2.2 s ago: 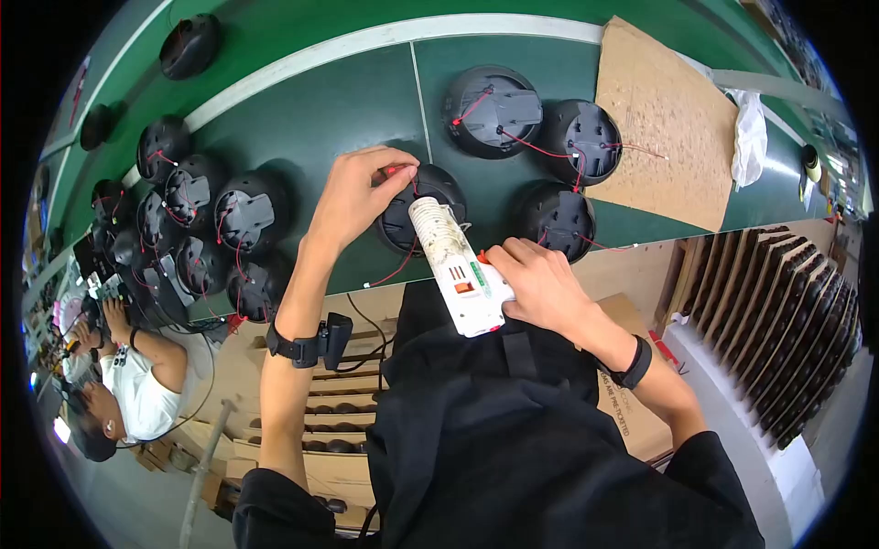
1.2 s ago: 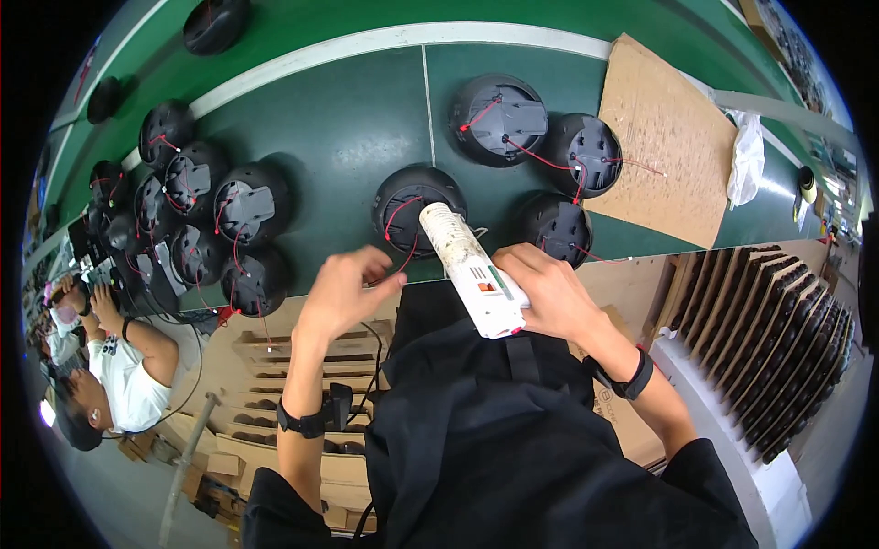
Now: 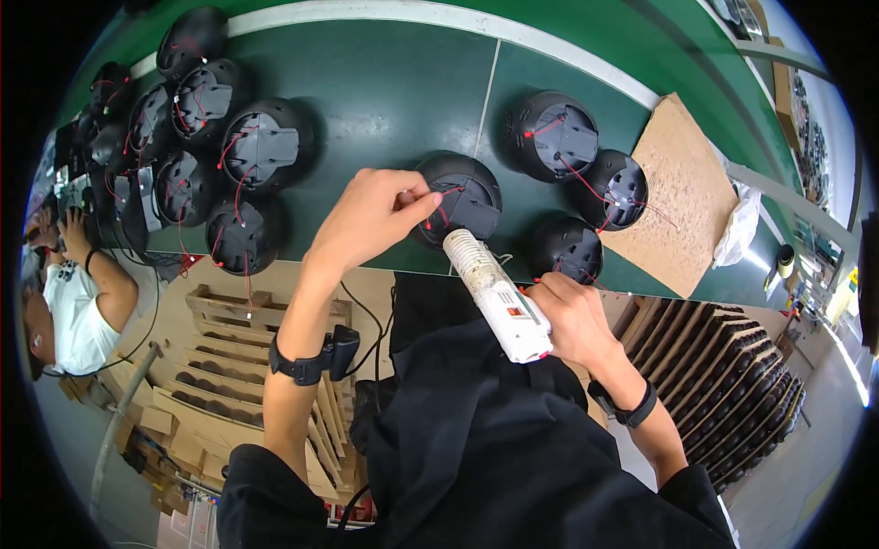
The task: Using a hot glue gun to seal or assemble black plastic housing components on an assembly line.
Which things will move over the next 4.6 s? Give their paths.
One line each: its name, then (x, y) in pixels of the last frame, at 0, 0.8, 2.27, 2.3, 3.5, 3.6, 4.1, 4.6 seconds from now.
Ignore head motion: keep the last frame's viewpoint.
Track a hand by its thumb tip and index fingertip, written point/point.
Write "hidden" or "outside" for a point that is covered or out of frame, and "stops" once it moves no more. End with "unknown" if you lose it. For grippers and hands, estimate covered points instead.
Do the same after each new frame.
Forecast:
white hot glue gun: (500, 299) (521, 270) (457, 284) (464, 280) (580, 304) (578, 305) (571, 303) (608, 272)
left hand: (437, 200)/(418, 207) (437, 216)/(413, 211) (504, 328)/(500, 273) (513, 326)/(507, 263) (591, 303)/(585, 271) (587, 303)/(584, 274) (582, 295)/(579, 268) (626, 281)/(616, 266)
right hand: (527, 320)/(533, 300) (528, 310)/(534, 283) (496, 339)/(503, 281) (490, 344)/(499, 285) (750, 270)/(752, 269) (766, 278)/(765, 276) (743, 282)/(744, 285) (725, 296)/(724, 294)

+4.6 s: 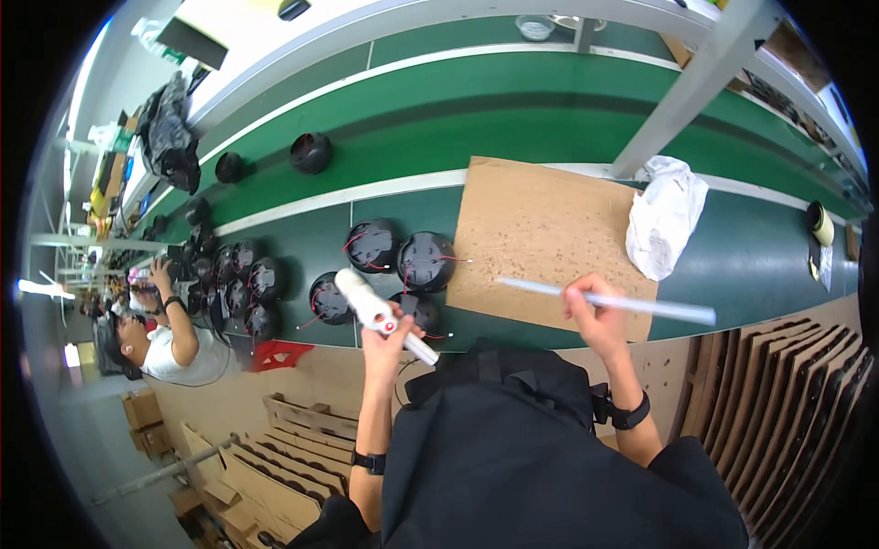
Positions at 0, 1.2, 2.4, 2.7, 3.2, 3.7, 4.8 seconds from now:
white hot glue gun: (375, 310) (390, 294) (527, 268) (541, 252) (552, 243) (566, 224) (568, 234)
long translucent glue stick: (607, 301) (495, 400) (607, 405) (605, 375) (625, 370) (630, 299) (609, 290)
left hand: (409, 318)/(399, 309) (424, 317)/(413, 303) (521, 307)/(518, 280) (538, 291)/(536, 267) (548, 286)/(541, 257) (562, 262)/(554, 235) (366, 265)/(347, 207)
right hand: (563, 296)/(563, 295) (458, 380)/(457, 374) (554, 314)/(566, 312) (566, 294)/(577, 300) (586, 282)/(596, 288) (578, 333)/(579, 326) (402, 351)/(406, 291)

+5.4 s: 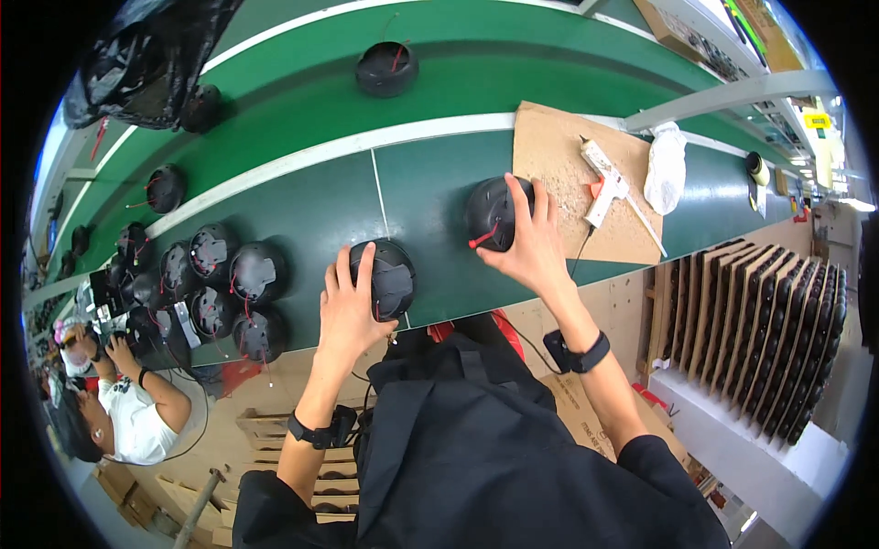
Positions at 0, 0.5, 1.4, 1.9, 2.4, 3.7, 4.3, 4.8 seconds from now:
black round housing with red wires: (379, 277) (379, 277) (386, 291) (405, 281) (388, 313) (455, 513) outside outside
black round housing with red wires: (380, 279) (377, 278) (388, 267) (403, 253) (379, 298) (466, 507) outside outside
black round housing with red wires: (491, 212) (491, 212) (496, 207) (490, 198) (495, 211) (367, 541) outside (351, 547)
black round housing with red wires: (500, 214) (501, 212) (508, 201) (501, 189) (512, 204) outside outside outside
left hand: (385, 324)/(370, 246) (327, 324)/(309, 291) (418, 290)/(348, 267) (440, 279)/(365, 272) (421, 316)/(370, 309) (451, 500)/(455, 501) outside/(455, 546) outside
right hand: (486, 249)/(512, 175) (497, 226)/(523, 156) (499, 241)/(507, 223) (499, 224)/(498, 197) (510, 242)/(509, 200) (377, 536)/(359, 539) outside (363, 543)/(342, 540)

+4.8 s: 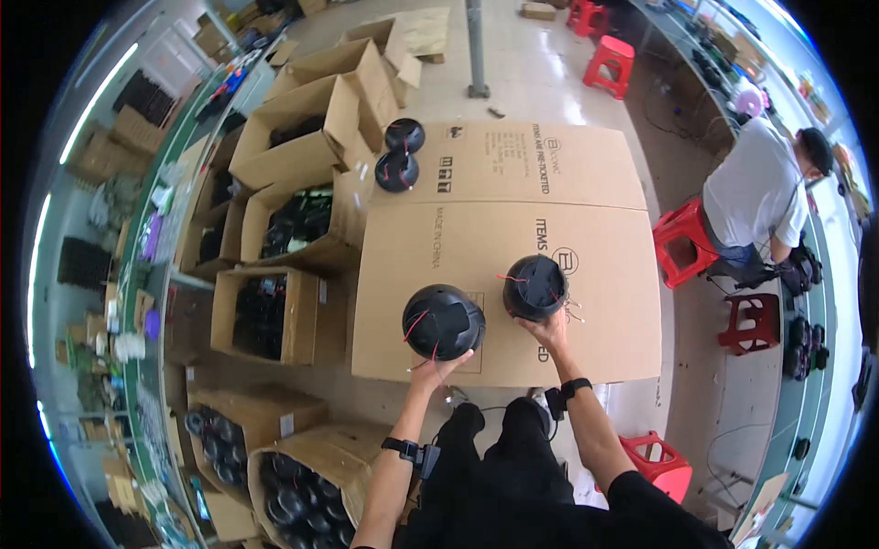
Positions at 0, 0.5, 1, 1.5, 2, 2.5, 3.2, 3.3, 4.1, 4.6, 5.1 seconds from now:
black round housing with red wires: (457, 327) (477, 309) (468, 308) (468, 308) (468, 308) (468, 302) (395, 256) (386, 253) stops
black round housing with red wires: (441, 323) (480, 299) (471, 290) (458, 272) (387, 217) stops
black round housing with red wires: (527, 298) (528, 298) (528, 298) (528, 298) (528, 298) (528, 298) (528, 298) (528, 298) (528, 298) (528, 298) (494, 330)
black round housing with red wires: (536, 285) (541, 296) (541, 296) (541, 296) (541, 296) (541, 296) (541, 296) (541, 296) (384, 316) (383, 302) (383, 302)
left hand: (465, 345)/(462, 333) (484, 335)/(467, 297) (475, 333)/(456, 265) (467, 309)/(438, 246) (401, 229)/(367, 199) (471, 335)/(468, 281) (420, 285)/(394, 239) (487, 315)/(471, 253) (398, 339)/(359, 298) (492, 342)/(472, 288) (508, 355)/(485, 305)
right hand: (520, 320)/(541, 286) (546, 349)/(565, 337) (544, 347)/(562, 344) (542, 347)/(563, 344) (538, 349)/(566, 339) (537, 346)/(564, 338) (541, 347)/(562, 342) (539, 347)/(559, 343) (543, 345)/(563, 333) (541, 343)/(561, 333) (548, 344)/(568, 333)

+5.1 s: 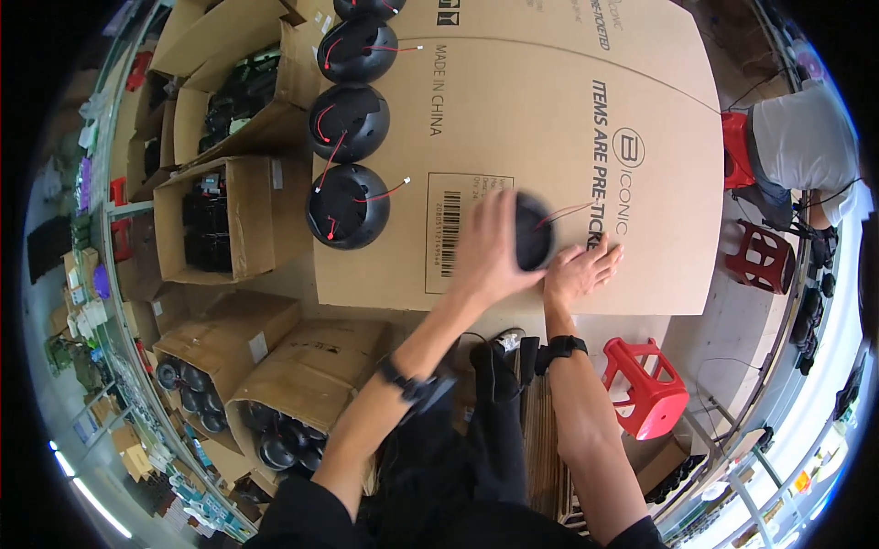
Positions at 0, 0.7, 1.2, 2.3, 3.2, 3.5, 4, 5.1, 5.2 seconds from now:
black round housing with red wires: (357, 51) (357, 51) (357, 51) (342, 36) (366, 25) (366, 25) (366, 25) hidden hidden
black round housing with red wires: (523, 231) (347, 289) (342, 276) (340, 280) (340, 280) (340, 280) (340, 280) hidden hidden
black round housing with red wires: (347, 206) (347, 206) (347, 206) (347, 206) (371, 175) (330, 183) (326, 161) hidden hidden
left hand: (539, 267)/(510, 191) (379, 313)/(306, 286) (373, 301)/(302, 271) (303, 43)/(297, 56) (388, 193)/(331, 133) (338, 222)/(286, 181) (476, 377)/(469, 375) (686, 256)/(676, 240) (711, 290)/(704, 274)

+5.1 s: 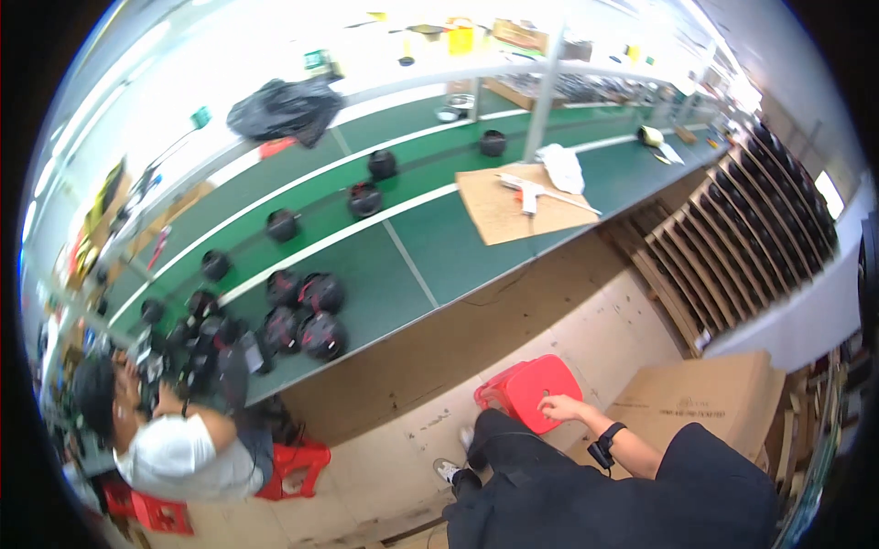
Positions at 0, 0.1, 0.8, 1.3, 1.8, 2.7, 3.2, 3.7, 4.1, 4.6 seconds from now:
white hot glue gun: (526, 189) (526, 189) (526, 175) (541, 184) (529, 199) (515, 233) stops
long translucent glue stick: (571, 203) (571, 203) (561, 174) (575, 172) (560, 167) (540, 204) (545, 199) (550, 193) hidden hidden
black round housing with red wires: (492, 143) (492, 143) (501, 131) (459, 184) (462, 206) (467, 204) (465, 204) (466, 212) (459, 207) (461, 202)
left hand: (411, 537)/(403, 531) (411, 494)/(404, 500) (506, 153)/(486, 126) (467, 217)/(433, 183) (431, 214)/(431, 213) (470, 208)/(471, 202) (458, 217)/(462, 208) (461, 225)/(461, 219) (462, 217)/(465, 214) (459, 210)/(464, 204)
right hand: (543, 410)/(539, 410) (560, 391)/(553, 391) (525, 215)/(539, 223) (557, 212)/(557, 217) (536, 213)/(530, 220) (517, 235)/(515, 228) (521, 233)/(520, 227) (520, 232)/(516, 228) stops

